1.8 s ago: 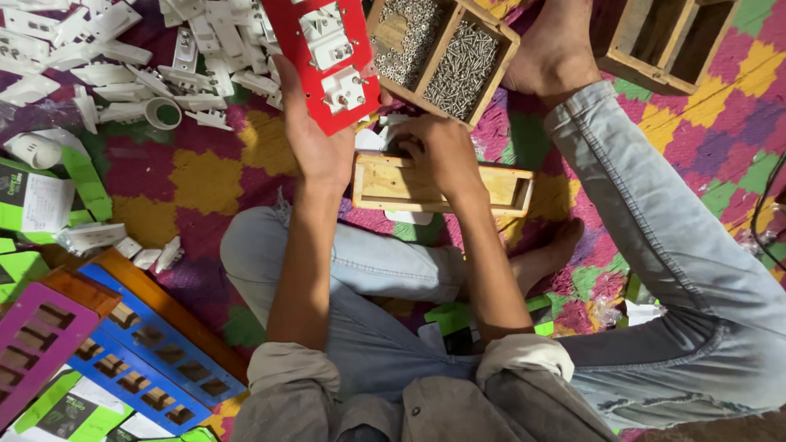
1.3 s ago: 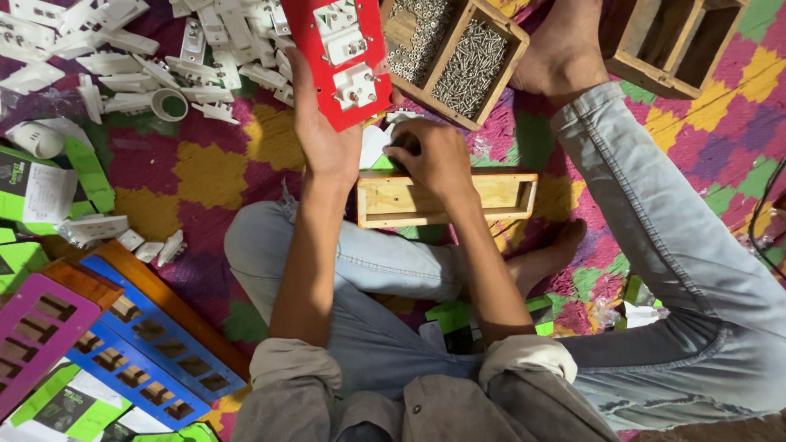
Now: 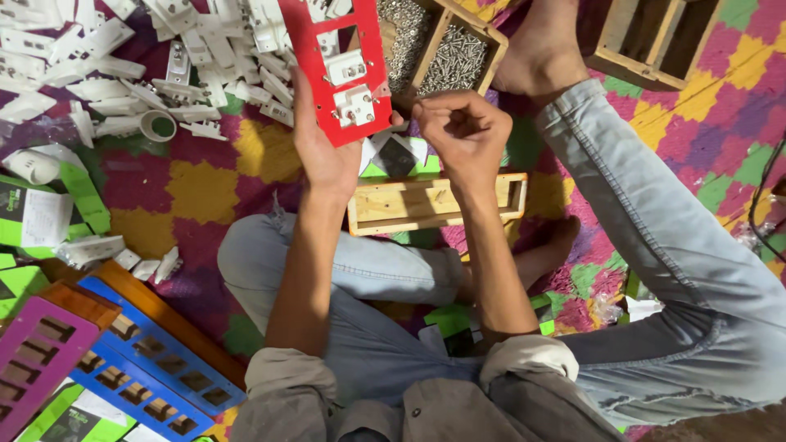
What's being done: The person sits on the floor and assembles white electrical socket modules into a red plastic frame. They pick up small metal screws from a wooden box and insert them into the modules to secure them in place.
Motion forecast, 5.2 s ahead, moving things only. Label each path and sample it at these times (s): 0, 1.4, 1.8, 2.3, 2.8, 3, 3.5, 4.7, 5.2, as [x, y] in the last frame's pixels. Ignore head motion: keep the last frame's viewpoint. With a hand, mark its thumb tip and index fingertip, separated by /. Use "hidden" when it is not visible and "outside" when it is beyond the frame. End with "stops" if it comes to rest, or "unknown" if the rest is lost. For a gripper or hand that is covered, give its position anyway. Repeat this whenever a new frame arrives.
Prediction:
red plastic frame with white socket modules: [334, 49] [372, 41] [370, 39] [369, 37] [354, 36] [352, 36] [348, 34] [345, 26] [388, 22]
left hand: [291, 80]/[347, 53] [323, 82]/[360, 60] [321, 81]/[359, 59] [321, 82]/[358, 59] [308, 79]/[367, 60] [305, 80]/[358, 55] [302, 82]/[361, 61] [303, 81]/[353, 52] [371, 133]/[357, 65]
right hand: [421, 113]/[428, 107] [403, 89]/[405, 73] [399, 89]/[406, 72] [396, 86]/[412, 72] [395, 119]/[411, 71] [390, 117]/[407, 102] [386, 120]/[399, 86] [386, 119]/[404, 77] [379, 152]/[392, 64]

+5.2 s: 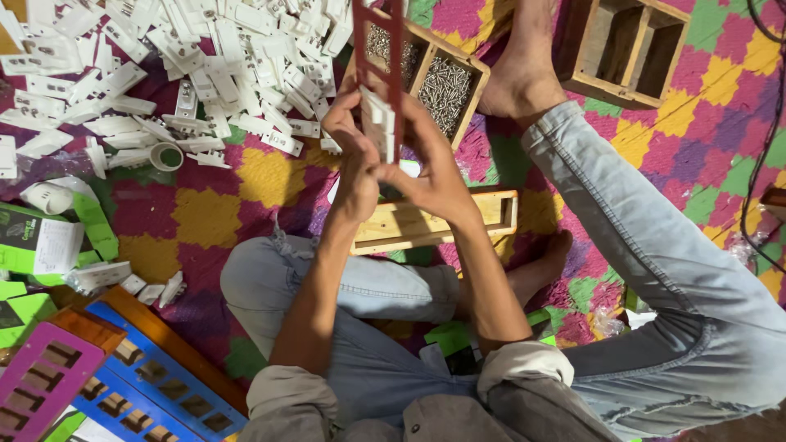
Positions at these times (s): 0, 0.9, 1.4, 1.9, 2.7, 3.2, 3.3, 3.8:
red plastic frame with white socket modules: [378, 55] [299, 70] [245, 81] [251, 79] [281, 58] [288, 70] [291, 70] [298, 71]
left hand: [366, 156]/[352, 95] [357, 118]/[384, 105] [294, 106]/[308, 81] [298, 102]/[318, 76] [367, 110]/[360, 81] [363, 110]/[360, 87] [362, 110]/[361, 89] [366, 109]/[370, 95]
right hand: [373, 173]/[384, 92] [412, 144]/[401, 125] unknown

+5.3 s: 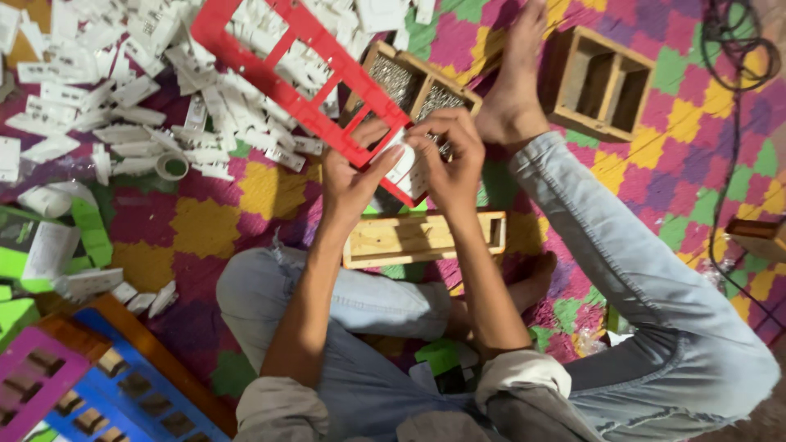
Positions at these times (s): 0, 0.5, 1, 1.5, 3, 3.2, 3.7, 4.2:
red plastic frame with white socket modules: [313, 86] [308, 84] [307, 82] [306, 86] [334, 75] [338, 85] [353, 93] [366, 109]
left hand: [396, 152]/[386, 124] [383, 144]/[375, 121] [374, 139]/[362, 116] [372, 140]/[364, 116] [383, 135]/[380, 124] [381, 134]/[371, 122] [384, 136]/[368, 115] [383, 147]/[374, 117]
right hand: [409, 135]/[416, 131] [397, 161]/[400, 142] [381, 193]/[394, 134] [376, 189]/[393, 134] [396, 142]/[402, 133] [395, 149]/[398, 133] [396, 151]/[399, 143] [399, 156]/[403, 147]

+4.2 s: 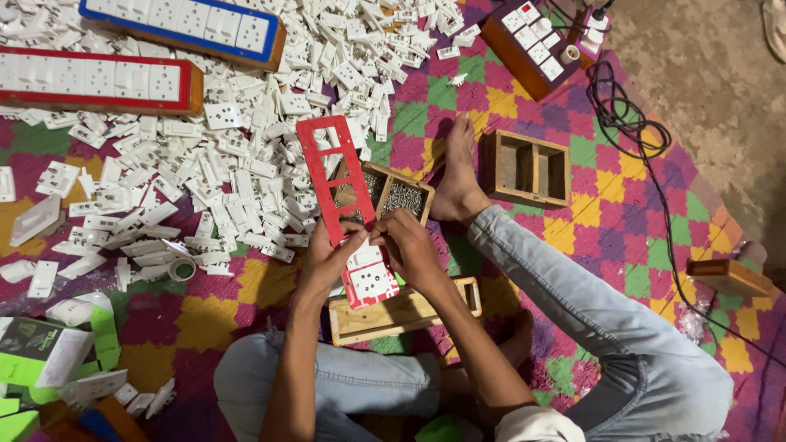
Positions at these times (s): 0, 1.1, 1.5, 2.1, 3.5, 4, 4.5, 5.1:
red plastic frame with white socket modules: [345, 206] [342, 210] [282, 196] [287, 196] [354, 155] [356, 152] [346, 159] [344, 185]
left hand: [363, 236]/[352, 212] [361, 238]/[349, 214] [326, 224]/[304, 210] [326, 225]/[302, 210] [386, 186]/[360, 167] [390, 186]/[354, 152] [381, 189]/[360, 171] [371, 216]/[351, 199]
right hand: [376, 240]/[377, 232] [389, 233]/[386, 229] [416, 228]/[418, 223] [408, 234]/[403, 228] [418, 193]/[415, 183] [416, 196]/[413, 189] [417, 209]/[416, 202] [396, 223]/[394, 217]

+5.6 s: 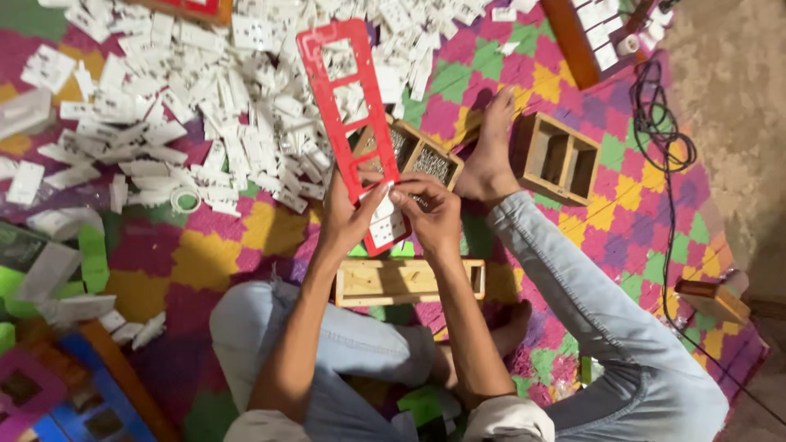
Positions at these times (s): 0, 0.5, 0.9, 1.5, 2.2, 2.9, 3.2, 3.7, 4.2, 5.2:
red plastic frame with white socket modules: [354, 133] [366, 139] [379, 136] [332, 177] [436, 105] [415, 134] [374, 138] [375, 141] [392, 134] [381, 165]
left hand: [385, 185]/[368, 160] [387, 188]/[373, 162] [400, 157]/[387, 125] [366, 174]/[331, 151] [481, 147]/[457, 133] [473, 193]/[427, 163] [425, 177]/[387, 155] [429, 183]/[396, 164] [446, 196]/[423, 178] [443, 225]/[418, 210]
right hand: [395, 196]/[396, 189] [401, 197]/[401, 192] [398, 164]/[398, 161] [374, 168]/[373, 169] [497, 122]/[476, 93] [473, 127]/[458, 98] [432, 134]/[409, 106] [432, 154]/[412, 122] [449, 134]/[433, 100] [440, 172]/[413, 148]

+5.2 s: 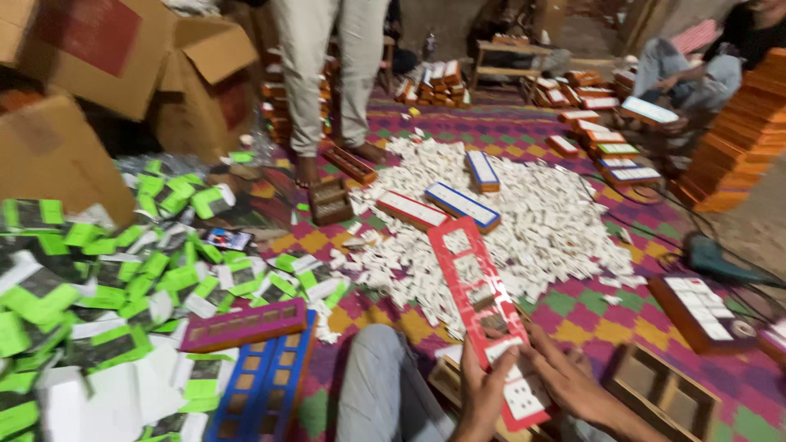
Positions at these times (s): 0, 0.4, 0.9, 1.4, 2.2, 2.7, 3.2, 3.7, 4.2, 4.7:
red plastic frame with white socket modules: [486, 317] [488, 323] [489, 318] [490, 319] [477, 315] [479, 314] [488, 327] [464, 330] [433, 322] [381, 293]
left hand: [513, 348]/[498, 333] [511, 352]/[496, 339] [512, 351]/[499, 339] [511, 351]/[498, 337] [504, 347]/[490, 331] [499, 342]/[479, 321] [502, 346]/[485, 325] [472, 341]/[464, 332] [448, 341]/[439, 333] [424, 350]/[408, 342]
right hand: [538, 364]/[520, 339] [531, 359]/[523, 331] [535, 358]/[525, 332] [537, 365]/[522, 339] [521, 353]/[518, 326] [523, 352]/[522, 336] [523, 364]/[522, 340] [535, 360]/[534, 347] [551, 414]/[544, 400] [559, 428]/[549, 410]

